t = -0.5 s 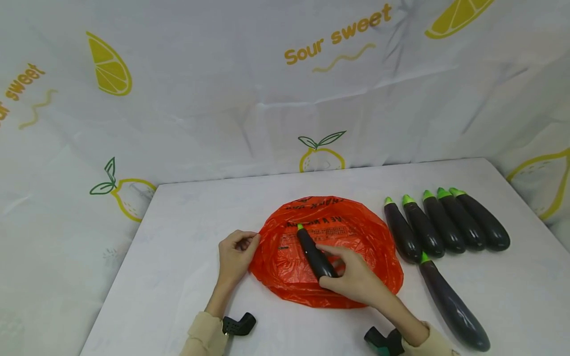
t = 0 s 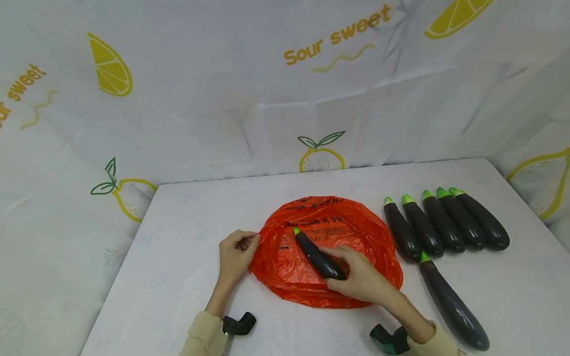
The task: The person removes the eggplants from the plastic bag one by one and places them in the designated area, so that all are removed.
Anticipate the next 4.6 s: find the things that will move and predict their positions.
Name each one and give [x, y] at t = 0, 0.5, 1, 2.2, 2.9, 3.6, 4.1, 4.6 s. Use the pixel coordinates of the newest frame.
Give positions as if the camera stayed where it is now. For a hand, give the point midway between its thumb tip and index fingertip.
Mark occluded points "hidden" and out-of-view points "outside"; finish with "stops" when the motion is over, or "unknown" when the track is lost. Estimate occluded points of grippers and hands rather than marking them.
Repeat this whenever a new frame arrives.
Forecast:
dark purple eggplant with green stem: [319, 257] [320, 258] [327, 260] [380, 259] [428, 268] [476, 286] [491, 303] [490, 306]
right hand: [327, 266] [328, 264] [334, 267] [389, 270] [439, 277] [493, 292] [510, 307] [511, 314]

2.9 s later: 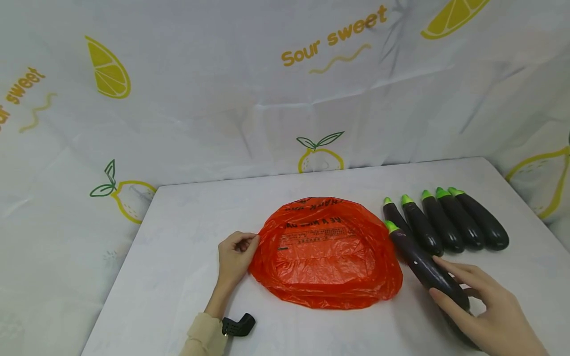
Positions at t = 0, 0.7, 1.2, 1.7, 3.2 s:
dark purple eggplant with green stem: [427, 268] [476, 286] [491, 303] [490, 306] hidden
right hand: [438, 277] [492, 292] [510, 307] [511, 314] unknown

